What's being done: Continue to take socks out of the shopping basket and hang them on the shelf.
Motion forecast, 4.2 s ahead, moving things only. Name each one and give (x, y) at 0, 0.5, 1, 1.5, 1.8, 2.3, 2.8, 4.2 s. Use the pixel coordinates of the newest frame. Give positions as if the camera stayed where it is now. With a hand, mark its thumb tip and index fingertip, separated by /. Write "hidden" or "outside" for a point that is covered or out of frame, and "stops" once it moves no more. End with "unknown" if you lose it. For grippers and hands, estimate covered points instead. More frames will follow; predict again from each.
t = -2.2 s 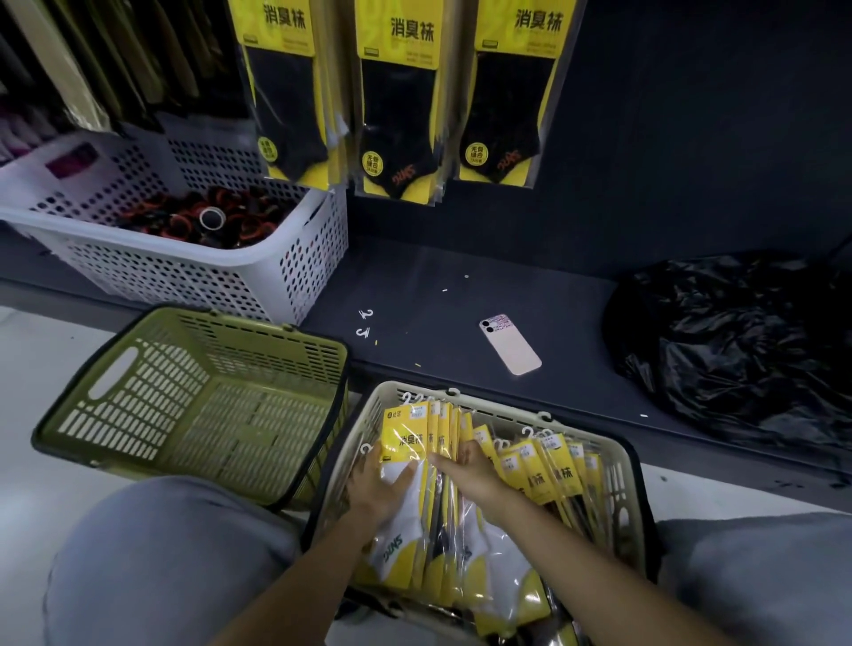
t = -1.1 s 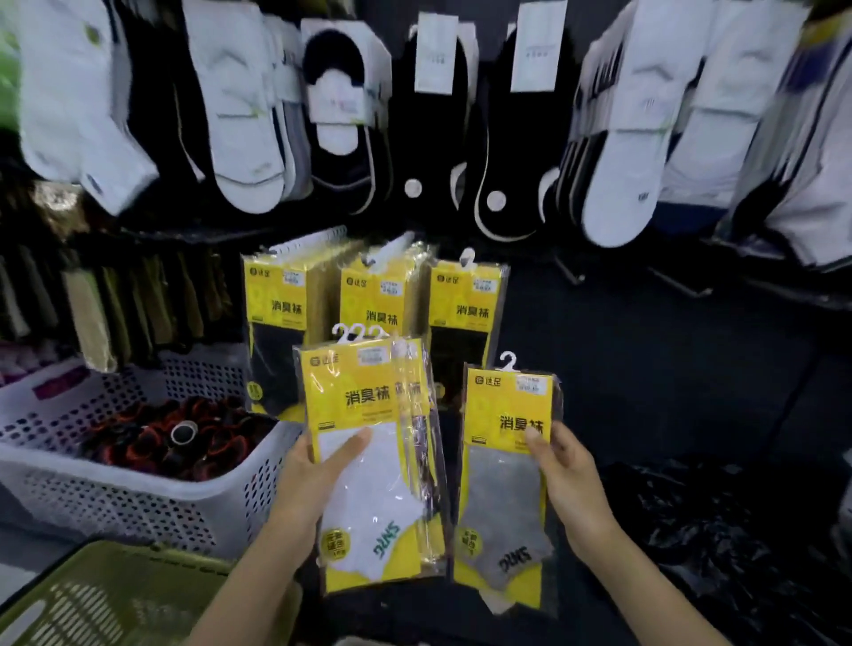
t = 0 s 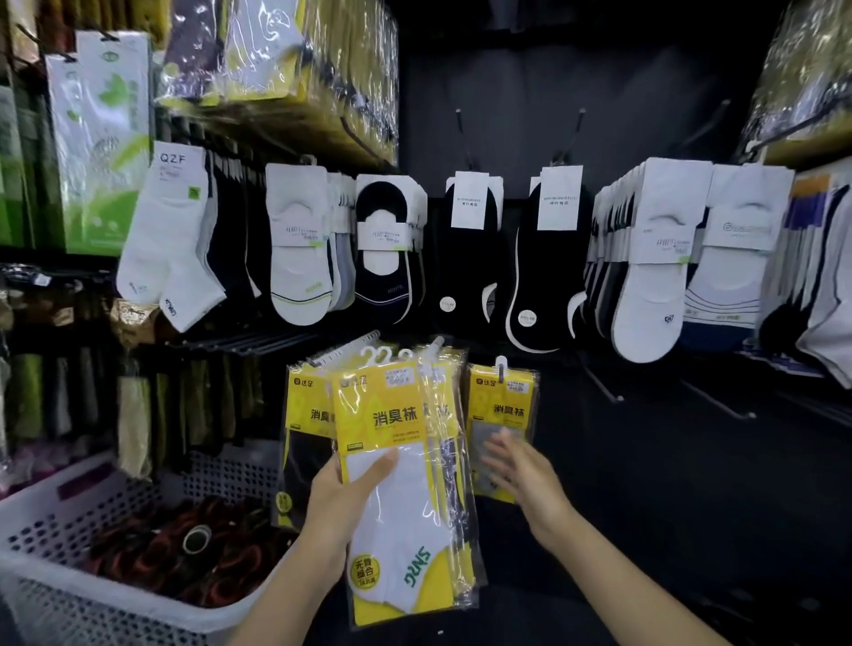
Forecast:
white sock pack with green logo: (397, 493) (395, 497) (350, 491) (367, 484) (379, 488) (437, 515) (391, 488) (500, 500)
black sock pack with olive logo: hidden (490, 495) (512, 504) (510, 493) (498, 457) (522, 407) hidden hidden
plain gray sock pack: hidden hidden hidden hidden hidden (494, 475) (498, 501) hidden
left hand: (394, 456)/(382, 452) (400, 465)/(391, 458) (355, 455)/(349, 454) (371, 444)/(363, 444) (382, 447)/(371, 438) (439, 474)/(438, 463) (389, 448)/(386, 437) (487, 467)/(454, 430)
right hand: (499, 432)/(486, 434) (505, 444)/(494, 437) (531, 446)/(520, 441) (532, 439)/(519, 436) (525, 445)/(525, 449) (492, 444)/(473, 450) (527, 434)/(513, 440) (516, 441)/(511, 441)

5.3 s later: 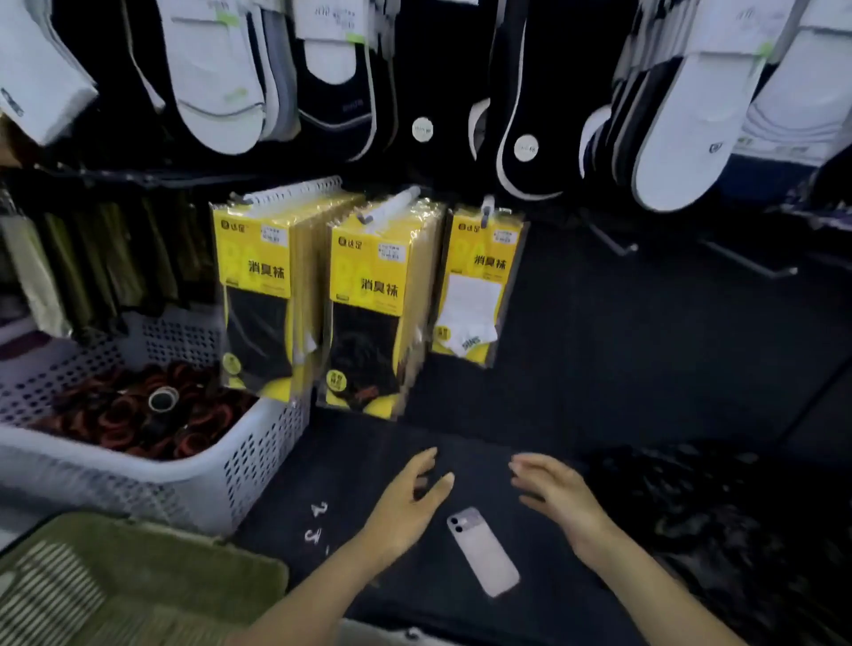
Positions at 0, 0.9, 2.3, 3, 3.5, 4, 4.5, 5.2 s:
white sock pack with green logo: hidden outside (302, 329) (300, 291) (377, 329) (314, 314) (322, 311) (394, 325)
black sock pack with red logo: hidden hidden (583, 536) (491, 337) (547, 246) stops
plain white sock pack: hidden outside (388, 405) (383, 364) (445, 394) (497, 363) (476, 339) (501, 386)
left hand: (450, 473)/(435, 444) outside (302, 348)/(292, 331) (298, 310)/(286, 295) (374, 345)/(364, 328) (314, 323)/(308, 313) (320, 323)/(310, 312) (383, 301)/(395, 286)
right hand: (514, 469)/(509, 463) outside (555, 367)/(535, 357) (501, 286)/(503, 292) (472, 299)/(443, 304) (531, 312)/(510, 308) (499, 302)/(497, 308) (534, 323)/(516, 322)

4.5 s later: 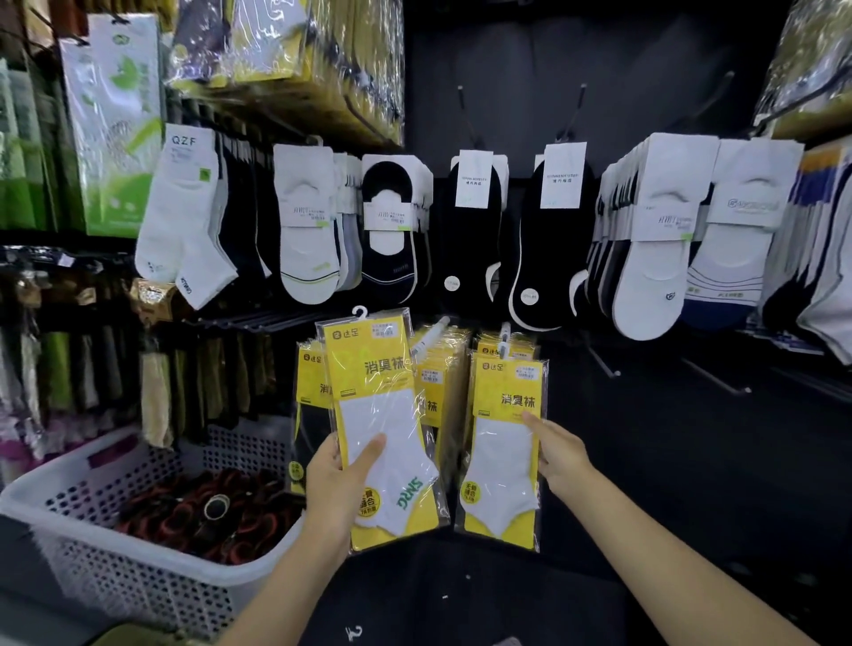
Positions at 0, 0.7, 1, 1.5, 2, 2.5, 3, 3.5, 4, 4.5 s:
white sock pack with green logo: (382, 429) (438, 440) (433, 426) (440, 450) (428, 464) (419, 458) (367, 438) (404, 437) (507, 469) (500, 441)
plain white sock pack: (503, 450) (525, 491) (499, 530) (471, 580) (470, 604) (464, 576) (514, 462) (497, 423) hidden hidden
left hand: (381, 438)/(373, 429) (430, 421)/(437, 409) (451, 427)/(454, 417) (463, 476)/(457, 464) (453, 485)/(450, 472) (443, 454)/(440, 449) (354, 394)/(341, 439) (397, 395)/(382, 437) (498, 426)/(475, 404) (494, 405)/(472, 385)
right hand: (519, 417)/(519, 422) (545, 438)/(532, 437) (538, 460)/(542, 442) (503, 447)/(500, 440) (497, 455)/(494, 452) (508, 470)/(498, 463) (528, 373)/(525, 372) (531, 393)/(531, 399) (537, 401)/(529, 398) (515, 391)/(513, 401)

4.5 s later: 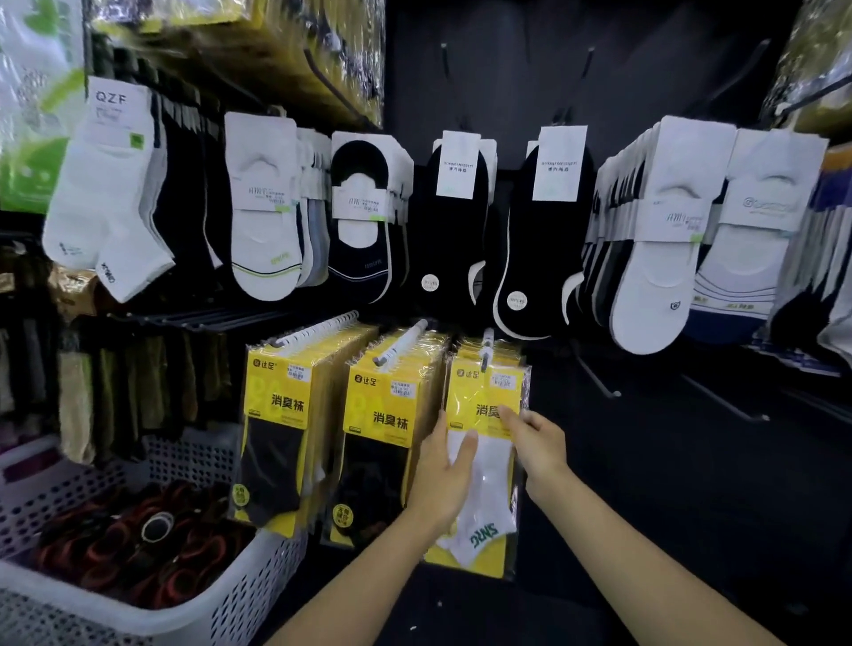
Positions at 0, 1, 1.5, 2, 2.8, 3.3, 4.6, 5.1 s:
white sock pack with green logo: (479, 466) (480, 421) (480, 421) (480, 421) hidden hidden hidden hidden
black sock pack with red logo: hidden outside outside outside (348, 482) (359, 499) (352, 475) (425, 461)
plain black sock pack: hidden hidden hidden hidden (493, 498) (479, 442) hidden hidden
black sock pack with olive logo: hidden hidden hidden hidden hidden hidden (468, 498) (479, 471)
left hand: (473, 425)/(449, 400) outside outside outside (324, 433)/(322, 414) (335, 445)/(331, 427) (335, 416)/(328, 395) (411, 428)/(407, 409)
right hand: (498, 408)/(495, 419) outside outside outside (509, 445)/(499, 439) (520, 437)/(518, 443) (502, 421)/(496, 434) (479, 414)/(460, 422)

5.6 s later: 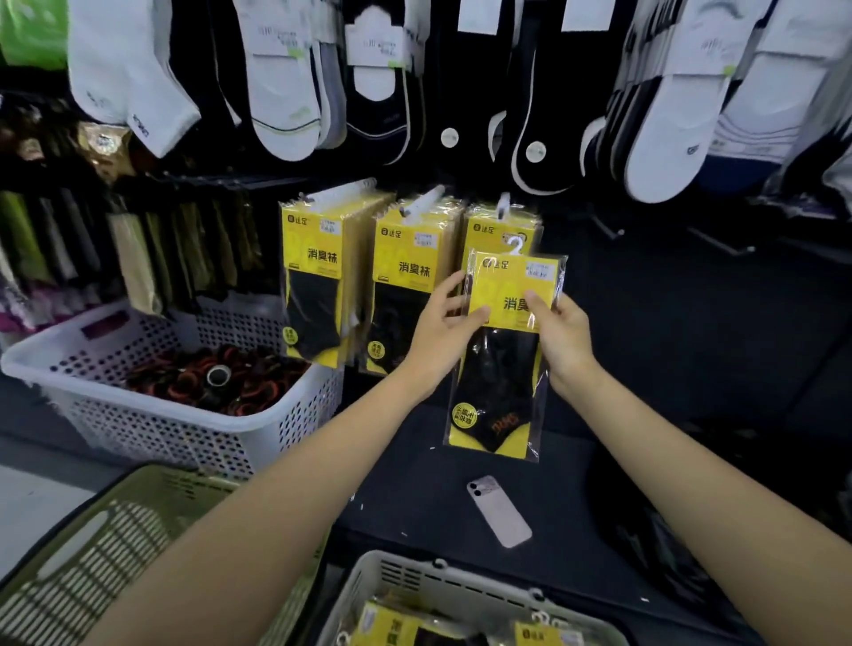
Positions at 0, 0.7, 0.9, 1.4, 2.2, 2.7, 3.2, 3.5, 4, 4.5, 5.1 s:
black sock pack with red logo: (503, 354) (492, 307) (492, 294) (488, 282) (488, 282) (488, 282) (488, 282) (488, 282) hidden hidden hidden
black sock pack with gold logo: hidden hidden hidden outside outside (536, 612) (487, 445) (486, 405) (503, 313) (491, 292) (505, 216)
plain white sock pack: hidden hidden hidden hidden hidden hidden hidden (426, 414) (392, 321) (394, 325) (451, 362)
left hand: (484, 309)/(462, 271) (490, 278)/(458, 249) (490, 287)/(456, 260) (488, 517)/(479, 497) outside (493, 554)/(494, 553) (455, 406)/(459, 393) (444, 361)/(447, 364) (369, 264)/(374, 276) (371, 265)/(376, 271) (451, 305)/(437, 295)
right hand: (529, 292)/(521, 286) (509, 260)/(511, 274) (520, 291)/(522, 299) (541, 558)/(548, 551) outside (529, 554)/(538, 523) (493, 407)/(518, 385) (511, 350)/(506, 343) (522, 265)/(517, 262) (517, 279)/(528, 283) (478, 279)/(483, 266)

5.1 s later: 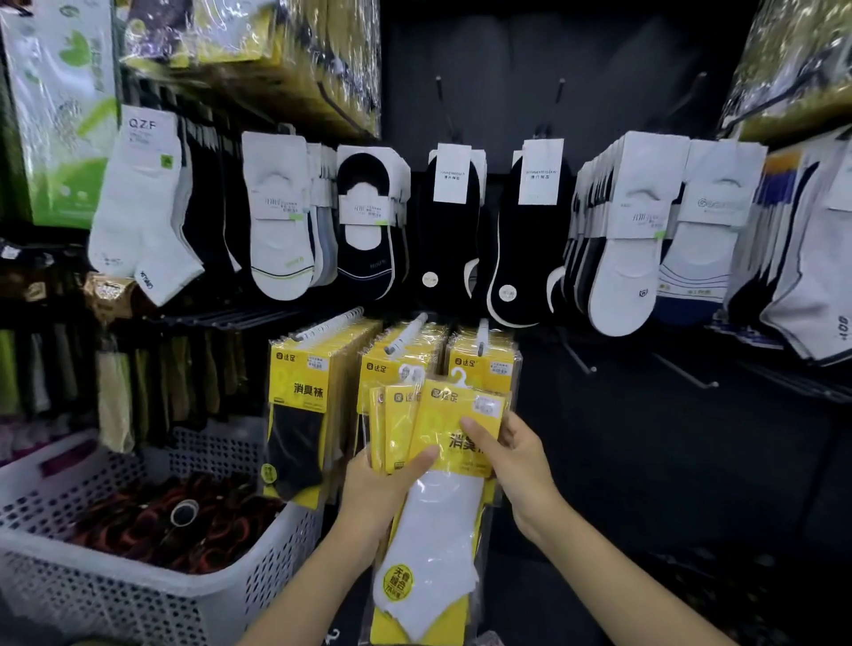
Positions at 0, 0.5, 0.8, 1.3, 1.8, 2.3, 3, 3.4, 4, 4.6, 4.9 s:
plain white sock pack: (439, 513) (414, 522) (414, 525) (423, 503) (497, 462) (479, 429) hidden hidden hidden hidden hidden
black sock pack with gold logo: hidden hidden hidden hidden (377, 475) (400, 481) (493, 472) (474, 455) hidden hidden hidden
white sock pack with green logo: hidden hidden hidden hidden hidden hidden (378, 463) (369, 463) (457, 480) (478, 466) (469, 451)
left hand: (437, 451)/(423, 436) (429, 467)/(413, 447) (430, 466)/(417, 445) (420, 432)/(406, 421) (357, 402)/(360, 417) (384, 401)/(391, 408) (364, 381)/(344, 428) (354, 382)/(337, 426) (453, 406)/(461, 406) (463, 399)/(436, 375) (458, 400)/(434, 374)
right hand: (463, 421)/(467, 405) (473, 388)/(472, 395) (471, 387)/(470, 395) (468, 415)/(461, 412) (507, 385)/(508, 387) (514, 404)/(511, 415) (518, 393)/(512, 395) (498, 385)/(494, 391) (497, 390)/(479, 396) (502, 383)/(495, 387) (494, 394)/(501, 402)

